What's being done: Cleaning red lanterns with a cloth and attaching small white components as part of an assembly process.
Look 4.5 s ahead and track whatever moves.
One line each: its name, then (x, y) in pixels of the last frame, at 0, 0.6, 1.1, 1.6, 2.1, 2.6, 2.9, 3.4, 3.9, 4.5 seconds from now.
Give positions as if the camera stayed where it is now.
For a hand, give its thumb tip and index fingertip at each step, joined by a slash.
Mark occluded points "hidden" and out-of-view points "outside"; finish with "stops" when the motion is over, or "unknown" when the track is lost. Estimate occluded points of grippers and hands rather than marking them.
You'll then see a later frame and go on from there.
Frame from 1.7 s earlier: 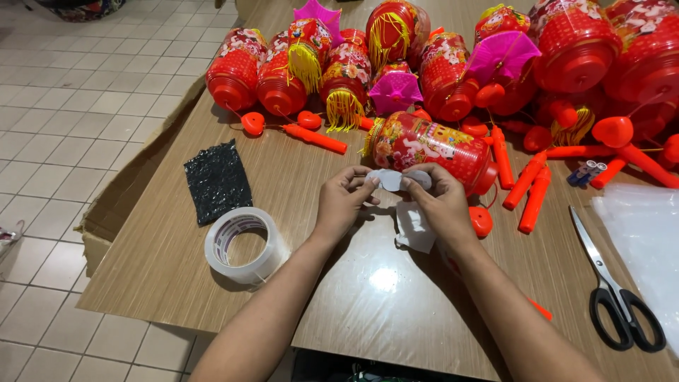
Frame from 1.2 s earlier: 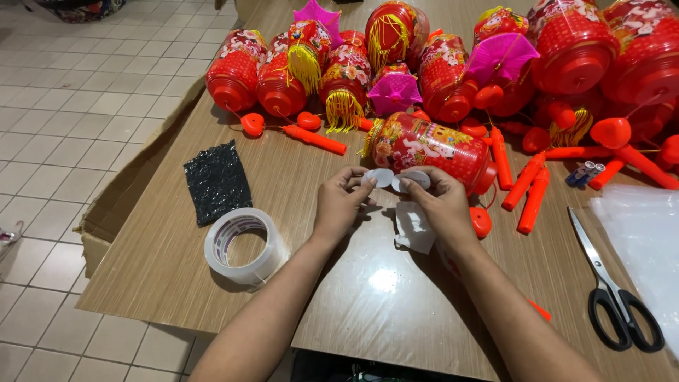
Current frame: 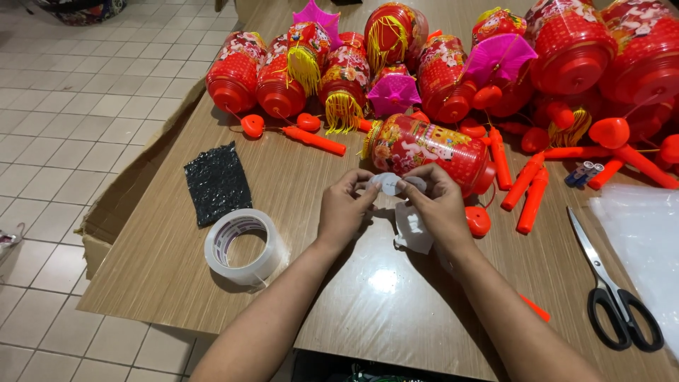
stack of small white discs: (386, 184) (371, 176) (382, 182) (376, 177) (385, 183) (320, 142) (324, 158) (304, 161) (301, 162) (297, 163)
small white disc: (414, 185) (415, 177) (409, 185) (409, 185) (413, 187) (405, 194) (403, 196) (403, 197) (404, 198) (417, 199)
left hand: (377, 185)/(375, 180) (370, 179)/(366, 174) (380, 185)/(378, 179) (374, 180)/(370, 173) (389, 188)/(383, 180) (318, 146)/(316, 141) (319, 155)/(318, 151) (299, 149)/(288, 143) (303, 156)/(292, 143) (409, 194)/(410, 189)
right hand: (395, 183)/(403, 173) (404, 177)/(404, 168) (392, 188)/(396, 173) (393, 189)/(405, 168) (393, 186)/(409, 174) (386, 191)/(395, 184) (389, 190)/(395, 186) (390, 192)/(396, 187) (389, 191)/(399, 185) (426, 182)/(422, 174)

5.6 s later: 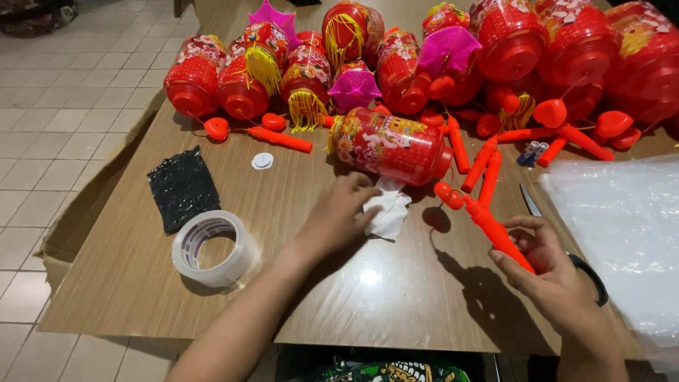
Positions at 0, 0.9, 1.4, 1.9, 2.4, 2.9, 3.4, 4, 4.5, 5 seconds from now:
red printed lantern with tassel and handle: (388, 146) (388, 146) (388, 146) (388, 146) (388, 146) (369, 144) (360, 141) (358, 140) (358, 141) (352, 137)
white wiping cloth: (388, 210) (462, 249) (450, 235) (383, 170) (383, 170) (430, 196) (428, 196) (438, 199) (419, 197) (408, 192)
left hand: (381, 210)/(381, 195) (450, 257)/(461, 247) (447, 244)/(450, 224) (366, 168)/(374, 164) (363, 177)/(370, 158) (416, 210)/(423, 185) (429, 207)/(423, 192) (438, 215)/(434, 194) (421, 199)/(414, 195) (412, 196)/(405, 189)
right hand: (496, 255)/(501, 225) (466, 272)/(472, 244) (488, 258)/(485, 255) (489, 268)/(493, 268) (421, 218)/(434, 189) (442, 194)/(430, 181) (434, 196)/(407, 206) (432, 235)/(446, 182) (414, 228)/(429, 183) (418, 217)/(433, 179)

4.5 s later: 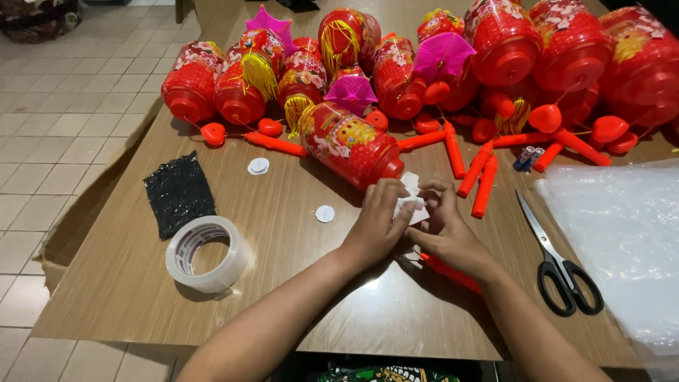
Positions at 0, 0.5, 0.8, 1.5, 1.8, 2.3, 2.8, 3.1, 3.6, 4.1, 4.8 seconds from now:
red printed lantern with tassel and handle: (349, 146) (344, 142) (347, 145) (355, 143) (356, 144) (356, 145) (346, 148) (350, 144) (359, 150) (360, 161) (395, 178)
white wiping cloth: (412, 202) (400, 197) (419, 195) (408, 201) (403, 203) (401, 205) (390, 228) (369, 208) (334, 155) (403, 157) (386, 167)
left hand: (413, 204)/(407, 200) (404, 201)/(397, 194) (419, 221)/(422, 202) (415, 208)/(405, 206) (412, 206)/(409, 205) (412, 207)/(409, 201) (409, 202)/(404, 219) (376, 179)/(384, 192) (316, 148)/(324, 144) (403, 198)/(407, 167) (388, 189)/(383, 154)
right hand: (407, 232)/(421, 188) (410, 222)/(426, 184) (421, 232)/(430, 193) (412, 224)/(414, 201) (413, 226)/(415, 203) (413, 224)/(418, 207) (401, 235)/(412, 227) (425, 228)/(426, 207) (391, 199)/(413, 164) (391, 207)/(410, 160) (400, 193)/(412, 168)

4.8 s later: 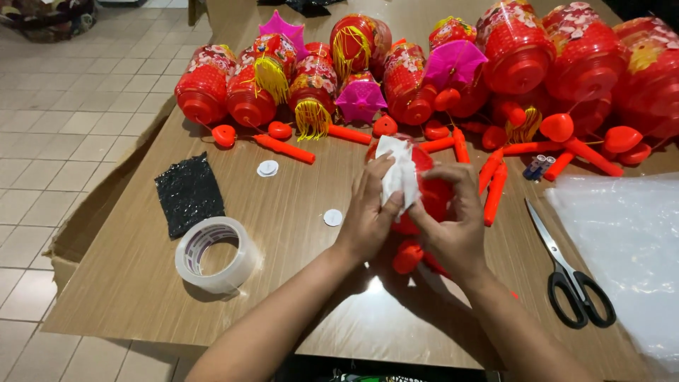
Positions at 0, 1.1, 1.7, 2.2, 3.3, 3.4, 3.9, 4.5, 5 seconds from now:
red printed lantern with tassel and handle: (414, 186) (441, 201) (417, 209) (421, 205) (437, 184) (435, 184) (433, 194) (421, 204) (436, 194)
white wiping cloth: (398, 173) (401, 193) (413, 182) (404, 189) (394, 191) (406, 197) (383, 189) (417, 217) (396, 185)
left hand: (400, 195)/(395, 160) (398, 201)/(399, 183) (414, 220)/(421, 211) (412, 223)/(422, 211) (418, 226)/(419, 212) (422, 225)/(429, 217) (371, 198)/(375, 181) (413, 236)/(419, 228) (397, 200)/(404, 183)
right hand: (413, 200)/(425, 175) (451, 253)/(453, 169) (402, 258)/(420, 165) (400, 254)/(429, 170) (410, 224)/(472, 154) (411, 226)/(468, 157) (409, 248)/(457, 164) (401, 259)/(431, 179) (415, 234)/(467, 159)

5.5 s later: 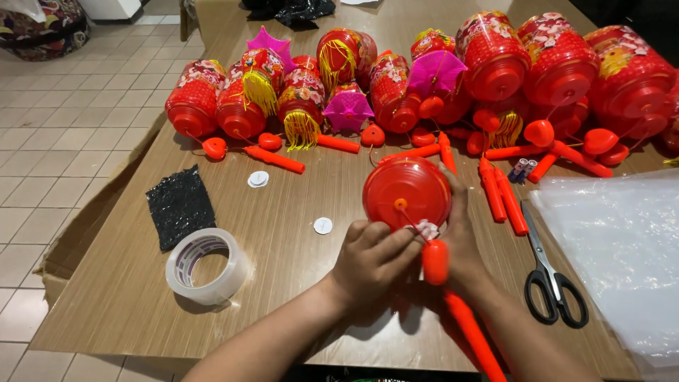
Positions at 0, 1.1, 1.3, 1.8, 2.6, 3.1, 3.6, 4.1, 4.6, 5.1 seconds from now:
red printed lantern with tassel and handle: (407, 195) (419, 197) (399, 211) (396, 219) (446, 190) (422, 181) (397, 221) (395, 226) (393, 220) (396, 215)
white wiping cloth: (424, 230) (372, 189) (383, 193) (383, 190) (406, 195) (400, 196) (379, 170) (374, 162) (404, 193) (424, 226)
left hand: (416, 250)/(420, 243) (370, 203)/(374, 191) (375, 211)/(384, 205) (375, 210)/(385, 204) (422, 266)/(411, 202) (419, 250)/(409, 205) (381, 213)/(385, 175) (365, 206)/(374, 168) (391, 231)/(401, 199) (420, 284)/(433, 236)
right hand: (396, 236)/(437, 164) (394, 242)/(441, 167) (383, 257)/(415, 176) (388, 269)/(409, 185) (490, 159)/(441, 161) (454, 173)/(425, 187) (447, 177)/(419, 190) (439, 182)/(412, 196) (432, 192)/(405, 210) (428, 193)/(406, 210)

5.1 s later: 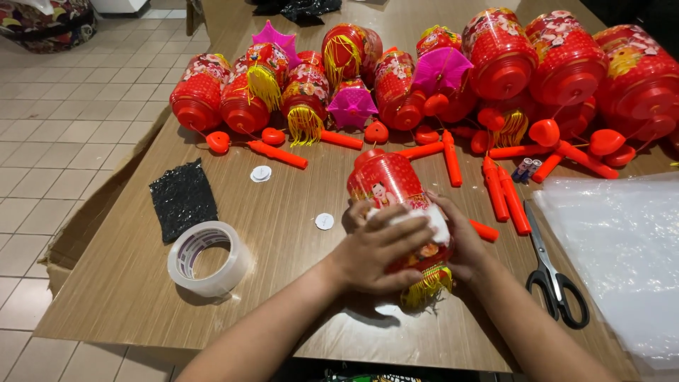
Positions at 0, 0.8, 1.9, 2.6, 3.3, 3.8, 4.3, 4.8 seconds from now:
red printed lantern with tassel and handle: (398, 212) (391, 205) (392, 201) (388, 202) (385, 202) (391, 212) (381, 214) (387, 199)
white wiping cloth: (426, 224) (405, 194) (418, 202) (416, 203) (411, 200) (368, 159) (367, 161) (415, 208)
left hand: (421, 282)/(435, 234) (398, 233)/(410, 201) (416, 250)/(425, 211) (413, 246)/(424, 210) (412, 243)/(420, 207) (365, 189)/(372, 162) (357, 187)/(369, 164) (407, 254)/(424, 215)
right hand: (431, 192)/(409, 208) (401, 254)/(420, 193) (402, 263)/(423, 195) (399, 272)/(422, 197) (396, 275)/(418, 201) (394, 273)/(417, 201) (382, 281)/(408, 205) (394, 270)/(423, 199)

